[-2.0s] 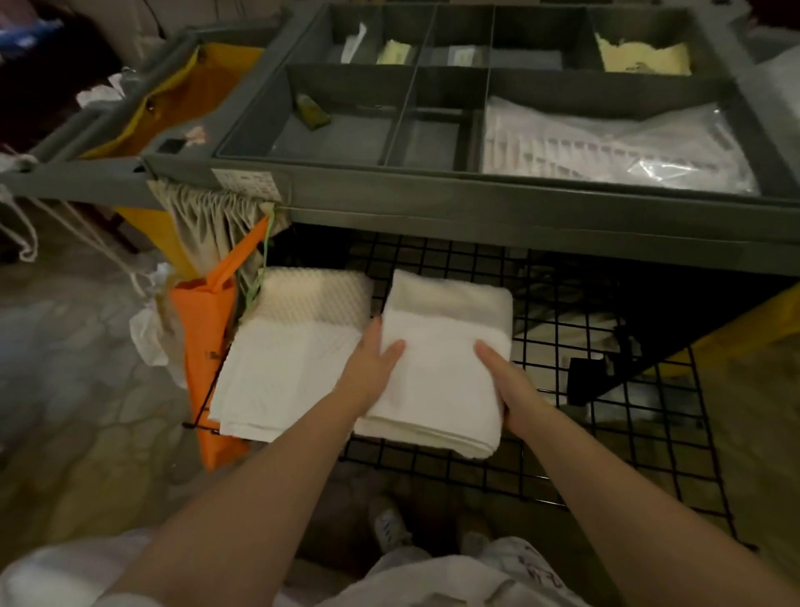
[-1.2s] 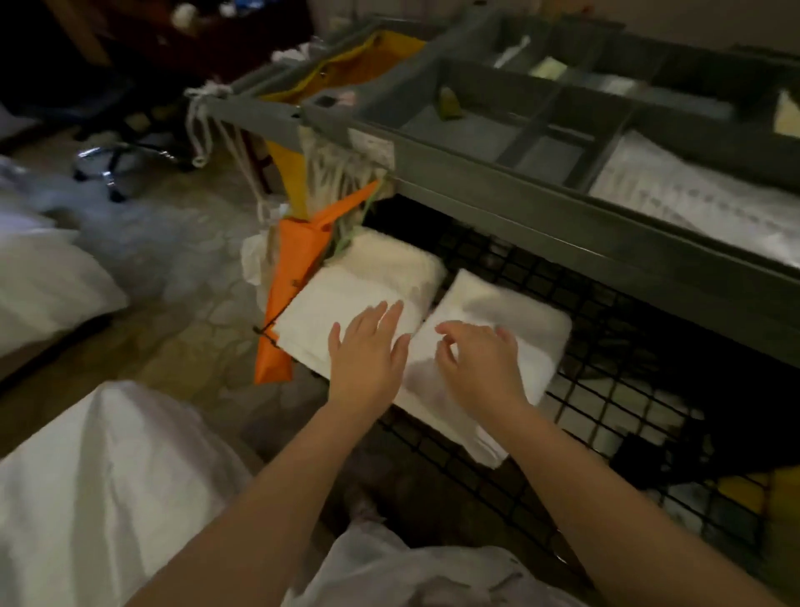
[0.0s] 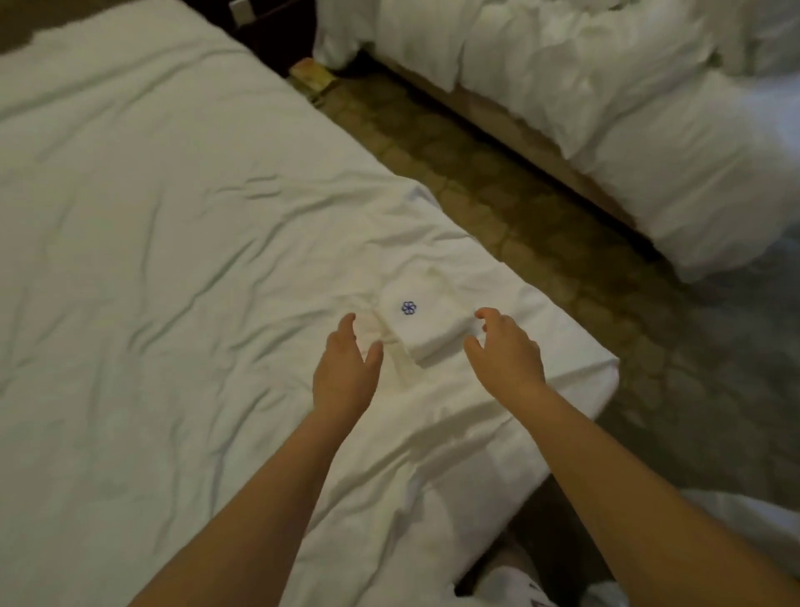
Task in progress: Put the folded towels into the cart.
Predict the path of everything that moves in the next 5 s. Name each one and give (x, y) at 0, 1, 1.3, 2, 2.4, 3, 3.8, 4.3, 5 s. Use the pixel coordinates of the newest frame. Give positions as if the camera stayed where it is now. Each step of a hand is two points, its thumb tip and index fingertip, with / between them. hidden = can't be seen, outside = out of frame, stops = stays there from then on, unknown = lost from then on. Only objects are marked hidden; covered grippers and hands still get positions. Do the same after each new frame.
small white towel with blue flower logo: (425, 313) (408, 279) (381, 280) hidden hidden outside outside stops
left hand: (376, 337)/(349, 309) (389, 282)/(382, 297) (340, 285)/(357, 265) unknown
right hand: (470, 329)/(477, 309) (406, 252)/(417, 250) (405, 238)/(424, 237) unknown

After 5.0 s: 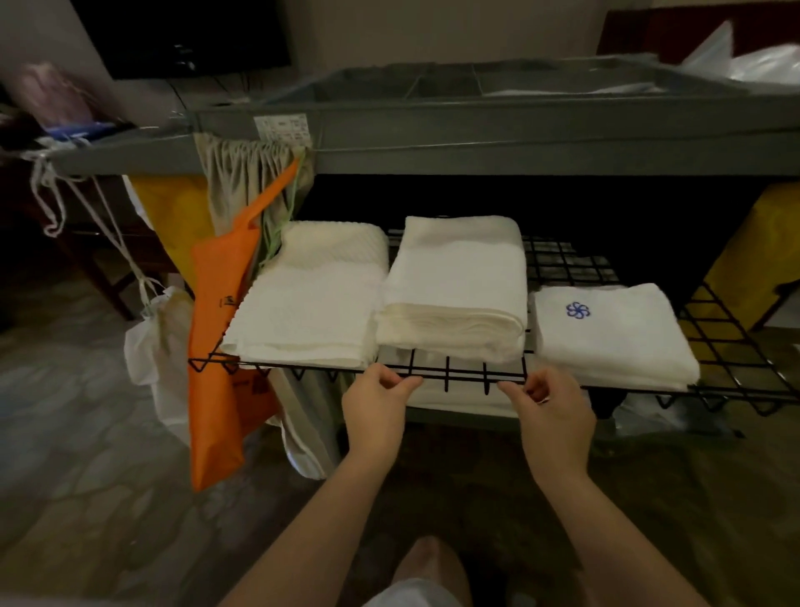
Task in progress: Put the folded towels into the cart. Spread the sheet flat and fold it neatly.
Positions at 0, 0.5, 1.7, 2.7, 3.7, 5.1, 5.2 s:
black wire rack shelf: (481, 338) (471, 283) (469, 249) (466, 126) hidden hidden hidden
left hand: (418, 372)/(405, 387) (431, 289)/(419, 301) (463, 267)/(420, 245) (398, 126)/(395, 120) outside outside outside
right hand: (500, 381)/(519, 395) (498, 290)/(513, 304) (487, 261)/(516, 244) (524, 106)/(512, 98) (112, 166)/(107, 177) outside outside

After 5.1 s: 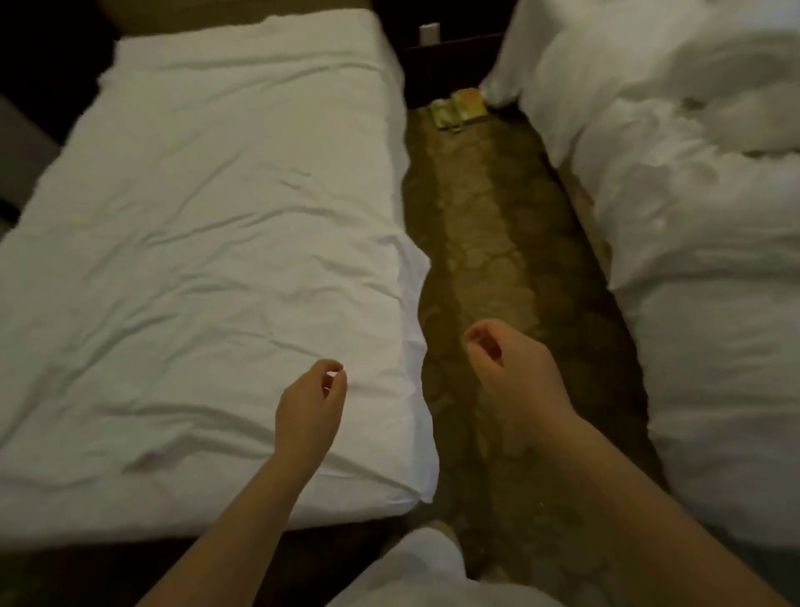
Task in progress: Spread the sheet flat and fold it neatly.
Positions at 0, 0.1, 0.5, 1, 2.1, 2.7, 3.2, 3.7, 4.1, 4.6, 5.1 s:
white bed sheet: (231, 257) (231, 257) (231, 257) (231, 257) (313, 336) (334, 343) (309, 290) (295, 203) (263, 200) (244, 201) (264, 161)
left hand: (338, 369)/(340, 368) (329, 377)/(330, 374) (405, 385)/(401, 383) (440, 504)/(402, 520) (422, 475)/(413, 472) (443, 444)/(445, 438) (485, 433)/(471, 419) (465, 367)/(459, 346) (425, 331)/(427, 311) (384, 287)/(399, 277) (382, 242)/(373, 244)
right hand: (468, 339)/(463, 336) (448, 329)/(442, 325) (480, 347)/(472, 347) (464, 470)/(461, 465) (440, 402)/(439, 403) (459, 423)/(446, 408) (494, 410)/(482, 405) (471, 365)/(468, 371) (467, 304)/(436, 319) (419, 275)/(390, 286) (413, 214)/(400, 232)

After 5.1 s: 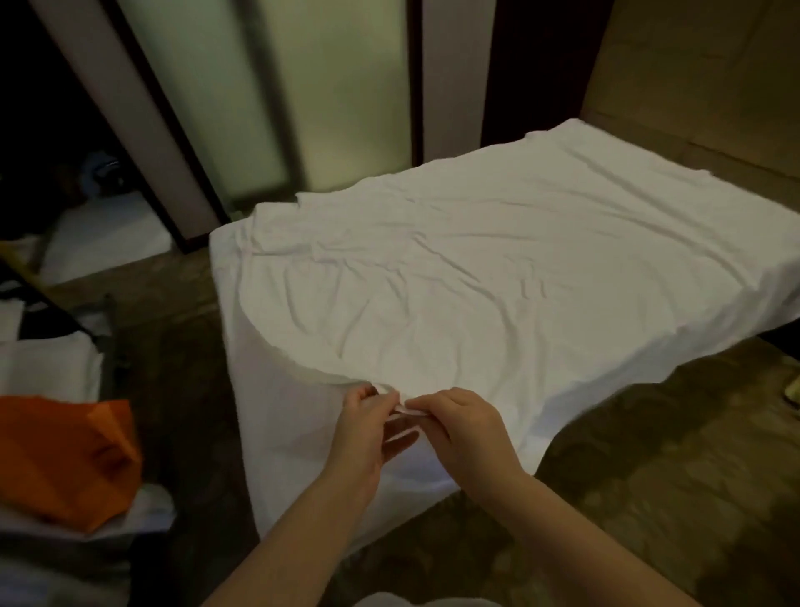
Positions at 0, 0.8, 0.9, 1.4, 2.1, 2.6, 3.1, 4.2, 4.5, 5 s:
white bed sheet: (488, 263) (435, 275) (400, 281) (353, 337) (331, 406) (332, 410) (338, 398) (332, 302) (324, 295) (329, 312)
left hand: (394, 394)/(392, 387) (356, 425)/(339, 423) (343, 444)/(334, 434) (299, 540)/(289, 494) outside outside outside (254, 428)/(252, 425) (278, 424)/(281, 425) (258, 452)/(260, 454)
right hand: (413, 408)/(404, 406) (370, 455)/(368, 440) (356, 477)/(363, 473) outside outside outside outside outside outside outside

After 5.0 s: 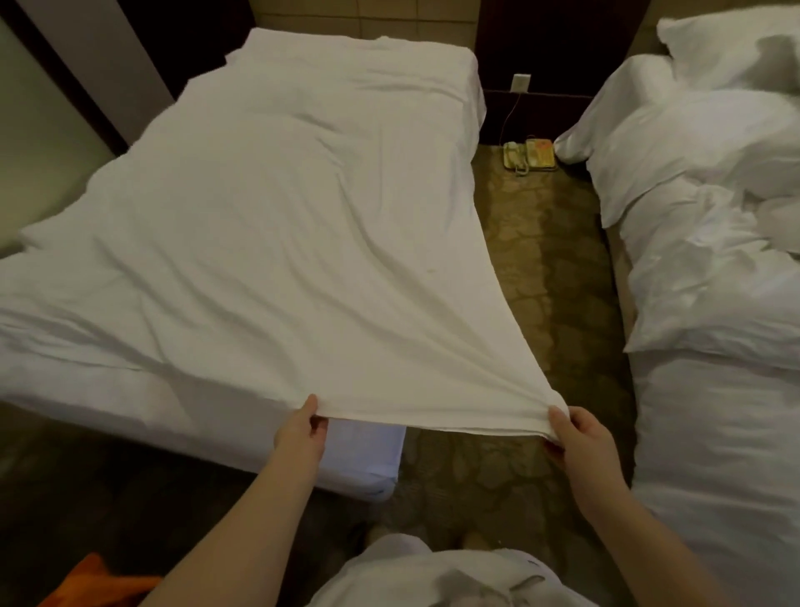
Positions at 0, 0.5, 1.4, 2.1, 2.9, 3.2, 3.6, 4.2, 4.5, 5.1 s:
white bed sheet: (300, 219) (330, 226) (355, 189) (343, 104) outside outside (395, 1) (417, 15) (422, 8) (414, 38)
left hand: (321, 397)/(322, 399) (395, 408)/(402, 413) (477, 327)/(488, 324) (444, 144)/(452, 147) (473, 26)/(477, 25) (467, 7)/(468, 6) (455, 22)/(457, 18) (466, 38)/(470, 32) (464, 27)/(468, 23) (456, 44)/(459, 41)
right hand: (552, 406)/(540, 411) (536, 411)/(532, 422) (494, 324)/(480, 332) (469, 174)/(464, 176) (481, 26)/(480, 19) (476, 7)/(473, 1) (473, 24)/(467, 19) (473, 55)/(469, 59) (471, 47)/(468, 47) (466, 54)/(470, 55)

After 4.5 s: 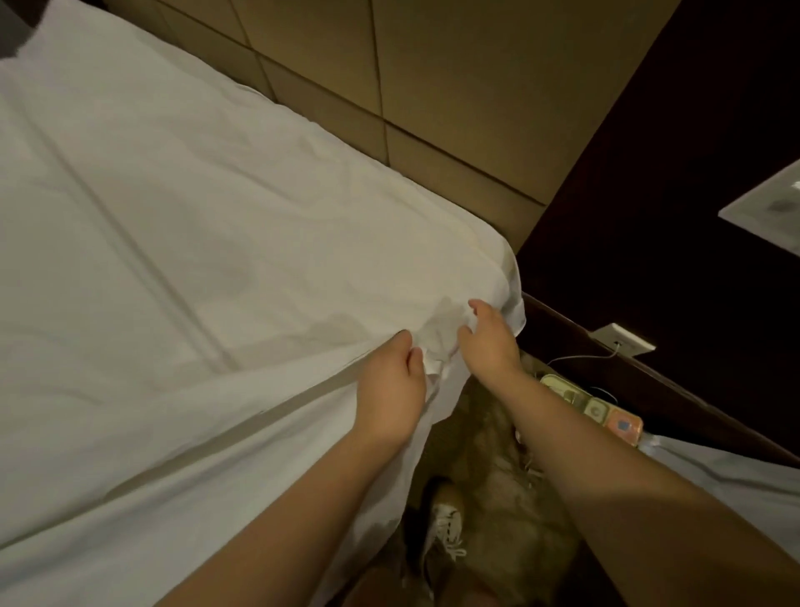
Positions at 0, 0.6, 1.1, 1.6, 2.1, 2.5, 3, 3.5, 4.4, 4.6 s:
white bed sheet: (200, 300) (267, 275) (242, 282) (251, 298) (171, 357) (96, 422) (114, 422) (104, 416) (36, 450) (51, 452)
left hand: (409, 341)/(408, 368) (413, 311)/(414, 322) (430, 312)/(437, 312) (429, 309)/(439, 291) (542, 395)/(553, 350) (487, 399)/(507, 401) (488, 402)/(510, 403) (482, 398)/(504, 404) (453, 393)/(483, 407) (465, 392)/(489, 407)
right hand: (465, 321)/(471, 296) (475, 282)/(483, 297) (465, 347)/(469, 344) (570, 389)/(568, 388) (531, 395)/(534, 407) (579, 465)/(598, 459) (637, 485)/(660, 495) (572, 491)/(575, 467) (574, 517)/(594, 516) (608, 484)/(620, 538)

